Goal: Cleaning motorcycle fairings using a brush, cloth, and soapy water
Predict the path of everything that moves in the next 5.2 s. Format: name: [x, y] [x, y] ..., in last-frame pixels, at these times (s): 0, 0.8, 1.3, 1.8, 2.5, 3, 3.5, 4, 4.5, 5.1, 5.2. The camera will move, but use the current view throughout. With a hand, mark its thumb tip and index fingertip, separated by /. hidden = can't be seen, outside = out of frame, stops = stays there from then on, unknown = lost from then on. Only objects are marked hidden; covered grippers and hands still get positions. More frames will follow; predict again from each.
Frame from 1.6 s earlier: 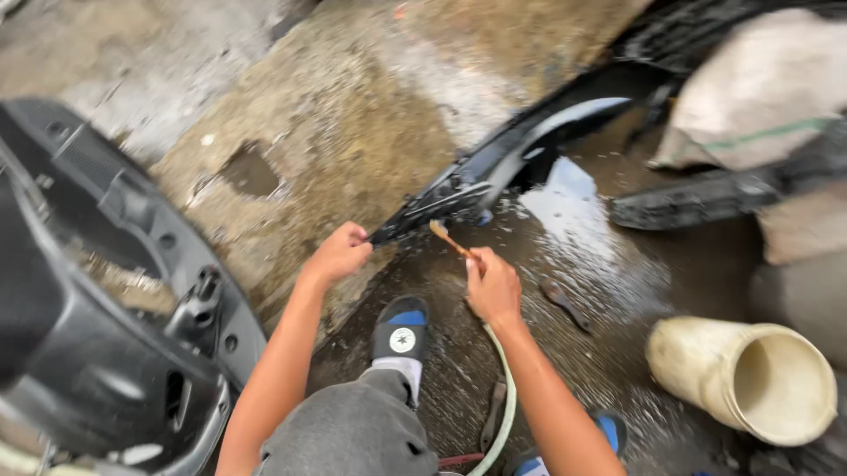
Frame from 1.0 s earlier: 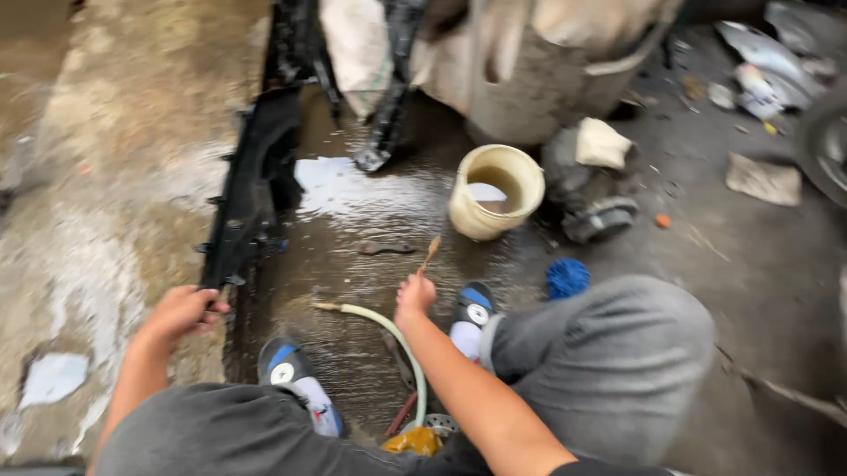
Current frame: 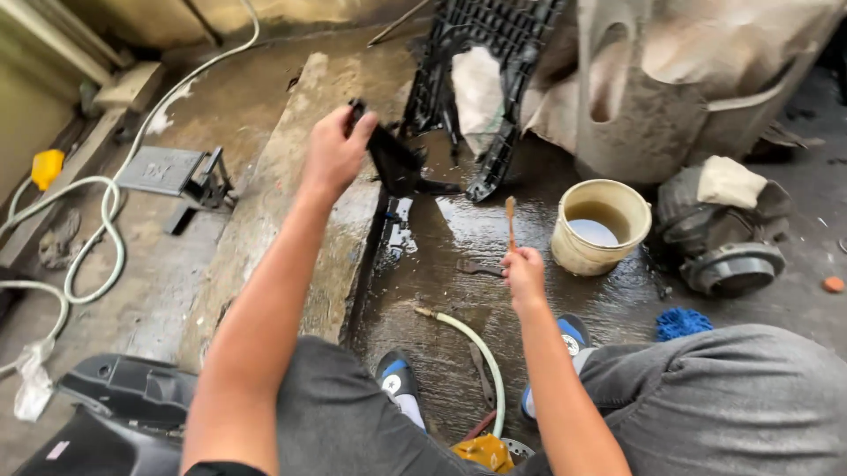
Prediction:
long black fairing panel: [394, 159] [395, 185] [406, 163] [387, 160] [439, 212] [445, 221] [443, 204] [437, 205] [437, 209] stops
orange toothbrush: [511, 227] [595, 278] [505, 305] [489, 308] stops
dark-handled paintbrush: [480, 270] [480, 270] [480, 270] [491, 265] [645, 216] [624, 232] [487, 182] [461, 213] [480, 215] [456, 213] [451, 209]
left hand: [375, 117]/[365, 133] [344, 91]/[358, 110] [352, 108]/[353, 145] [344, 126]/[331, 149] [355, 162]/[349, 174] [361, 185]/[359, 165] [380, 147]/[371, 152] [369, 146]/[360, 156] [364, 152]/[359, 161] [356, 157]/[356, 167] [358, 157]/[357, 169]
right hand: [506, 259]/[511, 252] [577, 298]/[575, 297] [514, 303]/[520, 294] [501, 290]/[511, 283] [645, 220]/[643, 225] [636, 219]/[639, 225] [488, 185]/[489, 190] [456, 233]/[458, 229] [472, 233]/[474, 230] [452, 236]/[448, 231] [445, 233]/[439, 226]

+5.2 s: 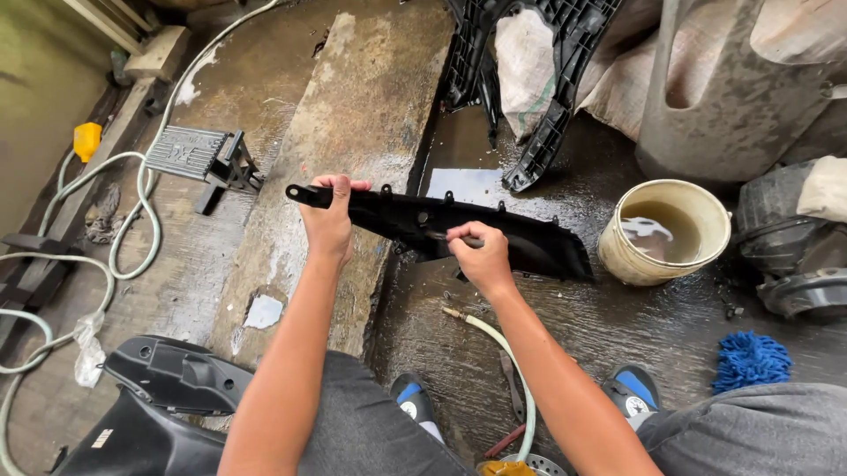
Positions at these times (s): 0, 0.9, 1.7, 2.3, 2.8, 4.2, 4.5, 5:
long black fairing panel: [437, 227] [426, 235] [433, 235] [435, 233] [427, 234] [421, 257] [418, 252] [444, 252]
dark-handled paintbrush: [454, 238] [444, 226] [461, 240] [436, 247] [437, 248] [426, 227] [454, 232] [481, 201]
left hand: [341, 172]/[343, 185] [347, 178]/[351, 195] [337, 186]/[342, 199] [348, 178]/[352, 194] [349, 176]/[353, 192] [357, 167]/[370, 184] [351, 169]/[370, 182] [395, 172]/[366, 174]
right hand: [455, 245]/[447, 238] [453, 227]/[446, 221] [460, 241]/[455, 235] [443, 248]/[435, 243] [446, 248]/[438, 244] [427, 220]/[425, 224] [458, 227]/[457, 229] [485, 194]/[482, 192]

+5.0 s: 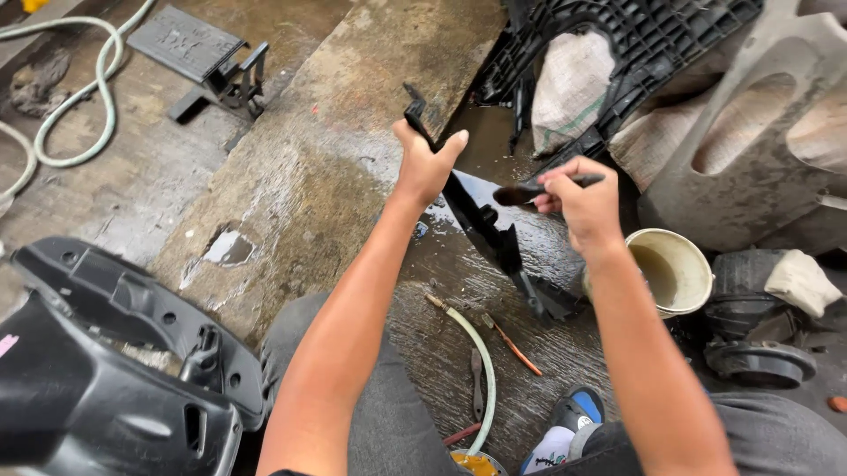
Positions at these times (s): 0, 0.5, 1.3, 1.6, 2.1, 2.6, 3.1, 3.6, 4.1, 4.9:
dark-handled paintbrush: [545, 188] [566, 204] [546, 191] [545, 186] [552, 195] [549, 207] [543, 217] [532, 226] [541, 220] [535, 226]
left hand: [464, 135]/[424, 129] [462, 150]/[424, 126] [453, 151]/[415, 131] [453, 150]/[411, 131] [444, 149]/[403, 134] [440, 148]/[400, 137] [435, 146]/[390, 137] [438, 144]/[392, 138] [435, 146]/[386, 140] [427, 146]/[380, 144]
right hand: [550, 182]/[548, 180] [553, 207]/[559, 201] [537, 189]/[540, 191] [536, 185]/[540, 185] [549, 190]/[550, 188] [540, 204]/[542, 204] [534, 222]/[534, 220] [534, 237]/[531, 237] [546, 233]/[541, 237] [539, 237]/[531, 237]

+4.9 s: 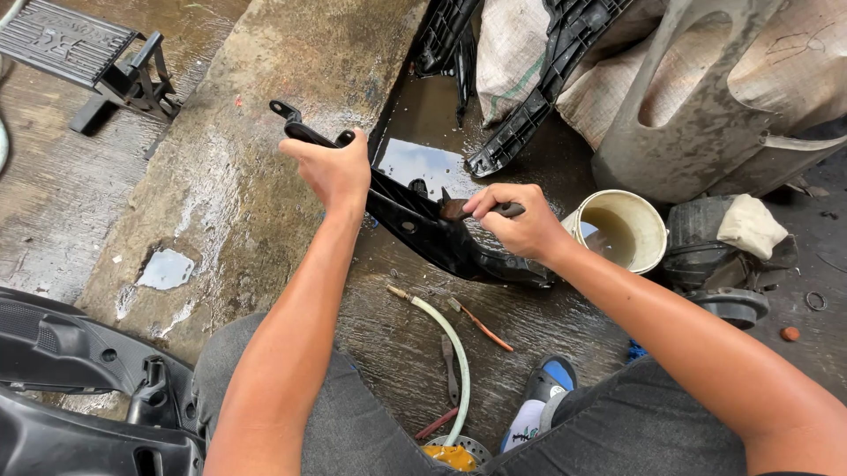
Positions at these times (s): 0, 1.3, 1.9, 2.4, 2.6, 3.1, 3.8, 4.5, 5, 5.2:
long black fairing panel: [417, 221] [419, 217] [433, 223] [430, 208] [429, 202] [444, 206] [423, 192] [398, 236] [405, 252] [409, 254]
dark-handled paintbrush: [479, 209] [482, 218] [507, 172] [426, 145] [426, 133] [446, 145] [462, 185] [520, 216] [533, 309] [523, 321]
left hand: [357, 134]/[304, 137] [359, 112]/[305, 133] [358, 145]/[347, 114] [364, 145]/[356, 103] [357, 144]/[367, 113] [354, 143]/[365, 107] [345, 147]/[356, 113] [265, 190]/[253, 182] [271, 218]/[260, 224] [274, 223]/[262, 234]
right hand: [484, 220]/[476, 221] [485, 224]/[478, 229] [506, 177]/[501, 169] [420, 161]/[417, 161] [425, 146]/[424, 150] [442, 152]/[439, 153] [462, 183]/[455, 181] [510, 213]/[519, 225] [519, 315]/[531, 306] [516, 328]/[520, 311]

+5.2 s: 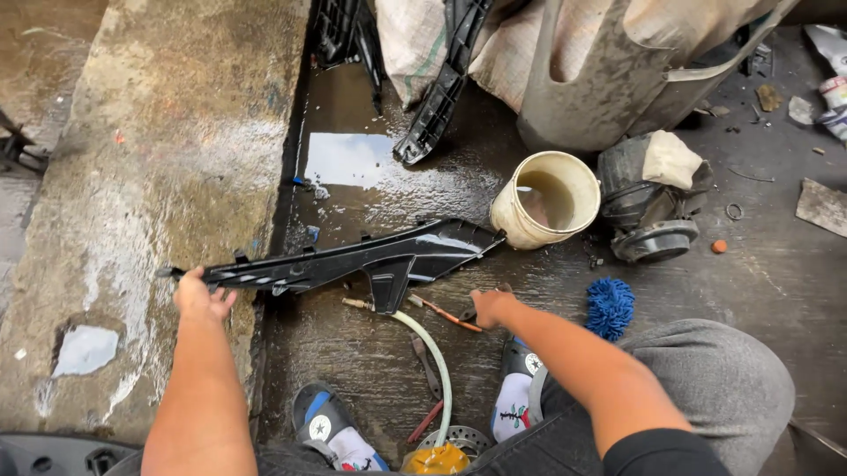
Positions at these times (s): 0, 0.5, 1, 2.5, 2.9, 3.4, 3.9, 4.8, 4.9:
long black fairing panel: [357, 262] [324, 293] [324, 293] [340, 286] [345, 293] [334, 279] [354, 298] [362, 287] [366, 302]
small purple cloth: hidden [538, 239] [560, 232] [579, 190] [544, 217] [549, 216] [548, 230] [567, 201] [568, 191]
left hand: [196, 266]/[186, 280] [302, 209]/[290, 192] [529, 196]/[518, 188] [415, 305]/[411, 248] [417, 307]/[410, 258] [397, 250]/[402, 259] [397, 245]/[398, 238] [334, 315]/[326, 260] [348, 340]/[336, 272]
right hand: [479, 315]/[479, 296] [552, 213]/[541, 210] [550, 218]/[557, 213] [584, 186]/[581, 186] [543, 225]/[542, 213] [544, 224]/[545, 213] [551, 238]/[544, 226] [566, 216]/[558, 201] [577, 202]/[561, 192]

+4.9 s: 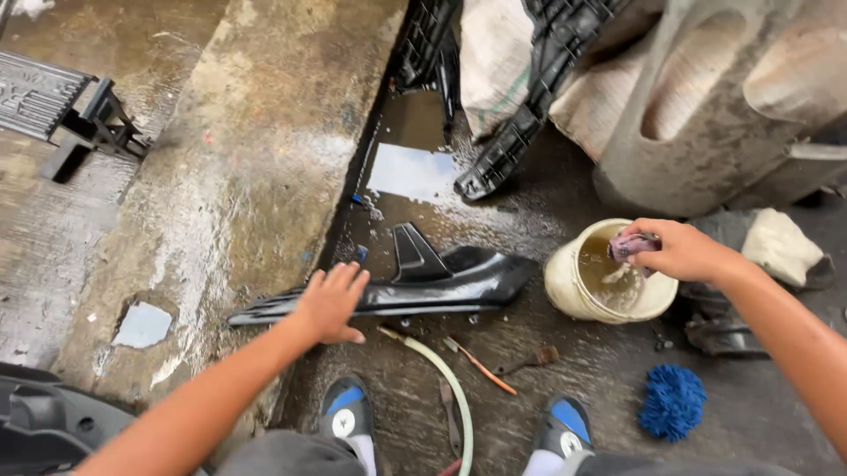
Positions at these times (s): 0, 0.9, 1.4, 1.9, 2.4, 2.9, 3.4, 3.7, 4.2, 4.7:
long black fairing panel: [390, 294] [352, 274] [354, 275] [358, 274] [356, 270] [356, 269] [353, 266] [358, 268] [362, 268] [364, 272]
small purple cloth: [633, 246] [400, 254] [396, 241] [384, 251] [405, 216] [408, 231] [423, 235] [406, 213] [433, 262] [465, 263]
left hand: [359, 341]/[363, 269] [375, 308]/[371, 258] [378, 308]/[371, 259] [378, 305]/[369, 260] [373, 304]/[381, 256] [384, 307]/[384, 254] stops
right hand: [640, 261]/[624, 245] [398, 274]/[391, 265] [387, 261]/[389, 254] [377, 264]/[374, 253] [399, 225]/[398, 213] [401, 243]/[398, 231] [416, 246]/[421, 228] [399, 224]/[402, 205] [425, 273]/[423, 269] [455, 270]/[454, 263]

